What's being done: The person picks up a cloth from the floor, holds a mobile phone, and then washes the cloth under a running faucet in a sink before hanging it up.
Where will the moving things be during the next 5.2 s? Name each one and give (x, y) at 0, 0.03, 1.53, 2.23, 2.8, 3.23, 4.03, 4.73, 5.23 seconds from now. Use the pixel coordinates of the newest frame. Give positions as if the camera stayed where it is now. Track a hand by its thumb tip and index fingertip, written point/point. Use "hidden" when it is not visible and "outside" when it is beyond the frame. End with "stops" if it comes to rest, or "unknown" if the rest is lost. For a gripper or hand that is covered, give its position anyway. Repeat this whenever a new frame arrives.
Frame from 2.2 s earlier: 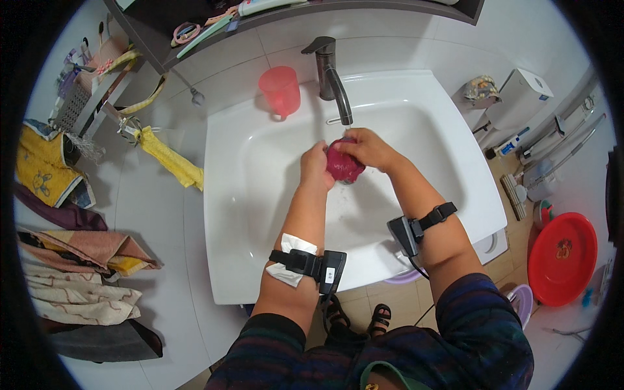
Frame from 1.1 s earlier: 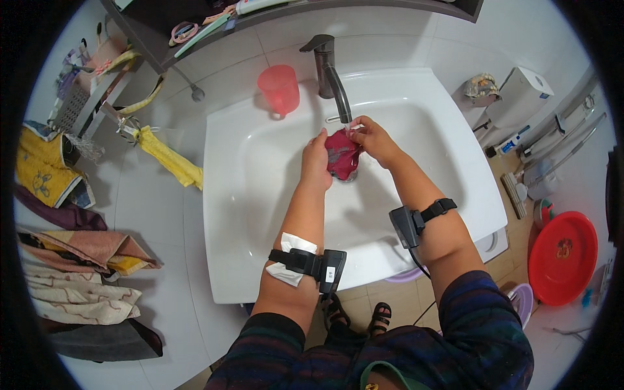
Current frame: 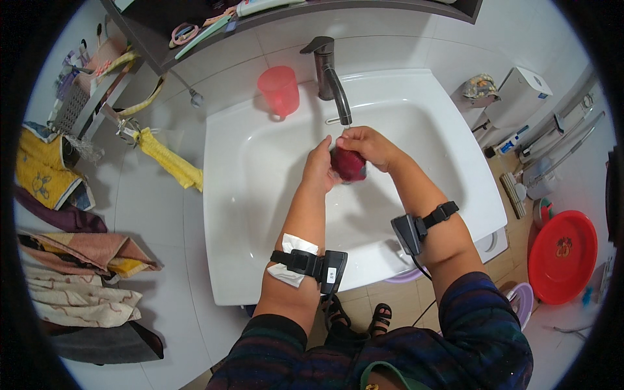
magenta and grey patterned cloth: (348, 163) (340, 164) (345, 149) (341, 154) (345, 147) (333, 163) (330, 159) (330, 158) (322, 158)
left hand: (329, 136)/(336, 144) (327, 136)/(336, 143) (335, 133)/(341, 139) (336, 134)/(344, 144) (322, 130)/(328, 133) (318, 134)/(325, 137) (317, 135)/(328, 136) (316, 126)/(320, 132) (312, 138)/(322, 138)
right hand: (338, 143)/(343, 150) (333, 146)/(339, 154) (357, 124)/(351, 133) (338, 135)/(338, 141) (345, 129)/(349, 134) (325, 145)/(333, 154) (322, 145)/(330, 144) (327, 136)/(330, 149) (312, 149)/(320, 151)

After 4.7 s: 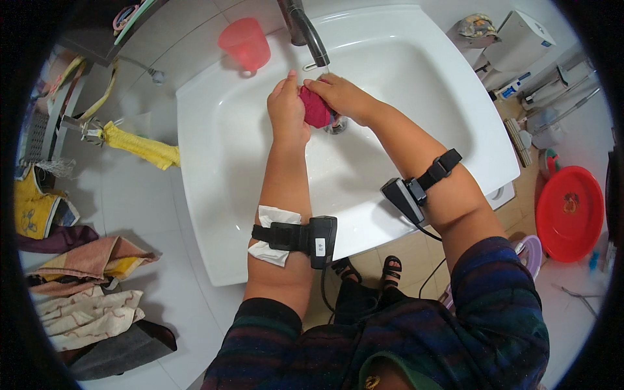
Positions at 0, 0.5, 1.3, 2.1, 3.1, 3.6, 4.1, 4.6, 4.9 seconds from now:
magenta and grey patterned cloth: (315, 107) (306, 108) (334, 95) (346, 72) (341, 92) (336, 113) (344, 106) (342, 103) (343, 94)
left hand: (293, 74)/(299, 81) (292, 89)/(304, 88) (307, 91)/(309, 94) (330, 99)/(321, 96) (307, 81)/(308, 88) (325, 96)/(330, 90) (326, 83)/(333, 101) (335, 106)/(319, 91) (350, 110)/(345, 104)
right hand: (307, 83)/(313, 98) (292, 100)/(302, 101) (351, 56)/(347, 64) (369, 41)/(357, 47) (375, 42)/(369, 48) (333, 100)/(325, 86) (339, 87)/(331, 81) (342, 68)/(335, 67) (359, 51)/(350, 51)

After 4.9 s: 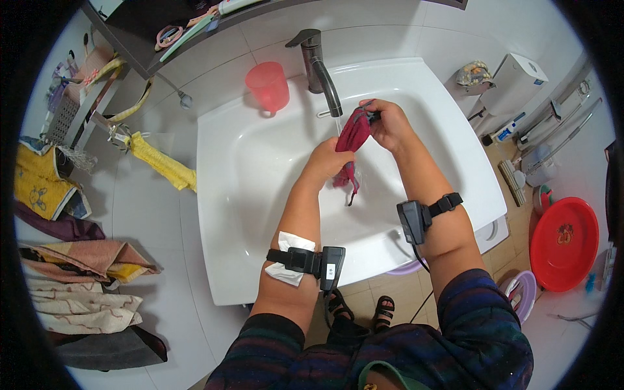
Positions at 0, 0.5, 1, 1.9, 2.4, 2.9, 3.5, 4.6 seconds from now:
magenta and grey patterned cloth: (351, 141) (345, 161) (345, 158) (338, 145) (331, 143) (326, 139) (350, 140) (338, 135)
left hand: (356, 156)/(352, 151) (331, 132)/(343, 141) (350, 137)/(349, 138) (354, 143)/(349, 138) (330, 132)/(332, 131) (332, 133)/(330, 133) (357, 143)/(366, 143) (354, 151)/(352, 149)
right hand: (367, 103)/(360, 103) (342, 127)/(341, 136) (347, 119)/(346, 126) (351, 125)/(345, 126) (343, 80)/(331, 50) (335, 81)/(310, 56) (362, 90)/(339, 107) (390, 114)/(369, 81)

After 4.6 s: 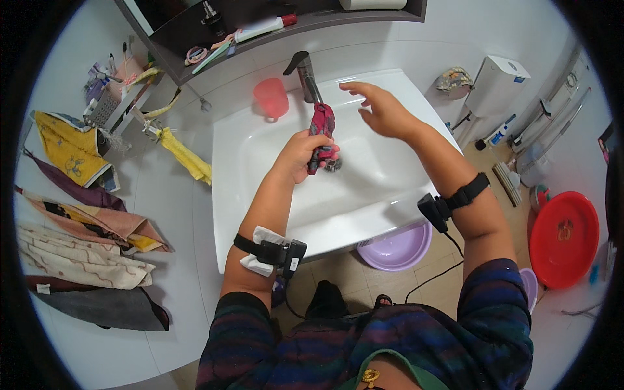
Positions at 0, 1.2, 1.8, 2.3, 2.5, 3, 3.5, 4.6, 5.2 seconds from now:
magenta and grey patterned cloth: (321, 129) (347, 130) (341, 132) (345, 133) (345, 134) (336, 134) (337, 128) (336, 114) (286, 129)
left hand: (333, 140)/(333, 140) (340, 136)/(335, 124) (354, 137)/(355, 140) (341, 143)/(334, 133) (342, 144)/(334, 133) (334, 145)/(325, 132) (323, 124)/(324, 126) (293, 120)/(288, 121) (263, 107)/(260, 90)
right hand: (361, 112)/(342, 88) (350, 140)/(354, 138) (349, 115)/(348, 106) (354, 135)/(358, 133) (352, 137)/(357, 137) (341, 145)/(348, 133) (364, 126)/(354, 108) (374, 75)/(378, 80) (319, 87)/(308, 93)

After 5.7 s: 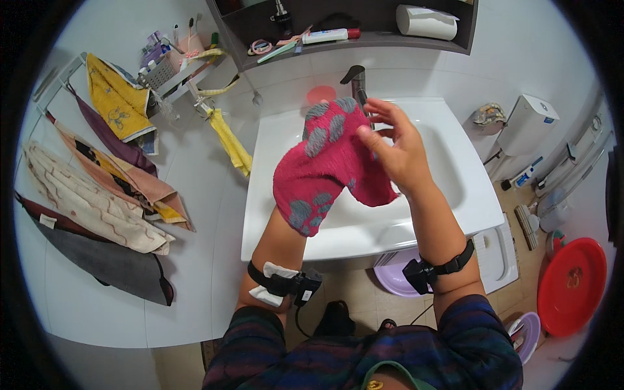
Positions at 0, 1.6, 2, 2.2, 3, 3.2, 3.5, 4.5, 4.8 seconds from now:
magenta and grey patterned cloth: (330, 164) (297, 221) (327, 200) (356, 196) (332, 231) (338, 232) (276, 243) (407, 229) (407, 235)
left hand: (321, 125)/(340, 125) (268, 184)/(292, 177) (350, 190)/(341, 157) (387, 227)/(387, 186) (335, 186)/(341, 178) (359, 198)/(348, 183) (294, 211)/(287, 205) (391, 221)/(399, 204) (281, 215)/(270, 203)
right hand: (364, 129)/(366, 114) (352, 186)/(352, 183) (358, 179)/(332, 171) (376, 169)/(335, 166) (350, 167)/(345, 147) (360, 208)/(349, 203) (395, 202)/(390, 191) (410, 246)/(418, 226) (407, 240)/(415, 214)

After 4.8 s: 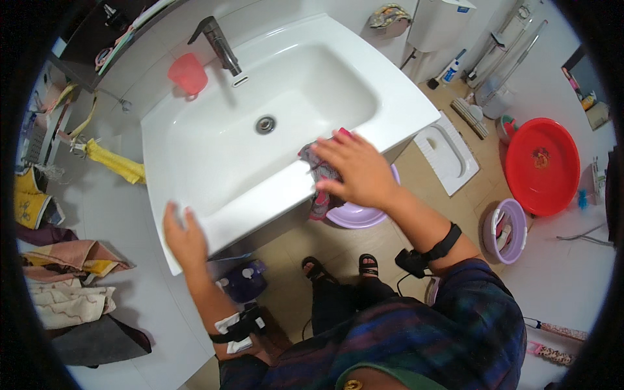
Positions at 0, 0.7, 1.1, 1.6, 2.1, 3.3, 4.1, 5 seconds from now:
magenta and grey patterned cloth: (324, 171) (388, 118) (386, 100) (377, 75) (390, 86) (291, 178) (193, 280) hidden
left hand: (186, 211)/(171, 204) (185, 221)/(162, 220) (186, 218)/(164, 215) (185, 218)/(164, 215) (193, 211)/(170, 210) (198, 208)/(174, 208) (187, 274)/(171, 254) unknown
right hand: (325, 177)/(323, 143) (367, 152)/(384, 119) (386, 110)/(396, 88) (383, 81)/(386, 67) (393, 104)/(403, 86) (313, 199)/(288, 167) (200, 281)/(183, 267) (248, 227)/(232, 217)

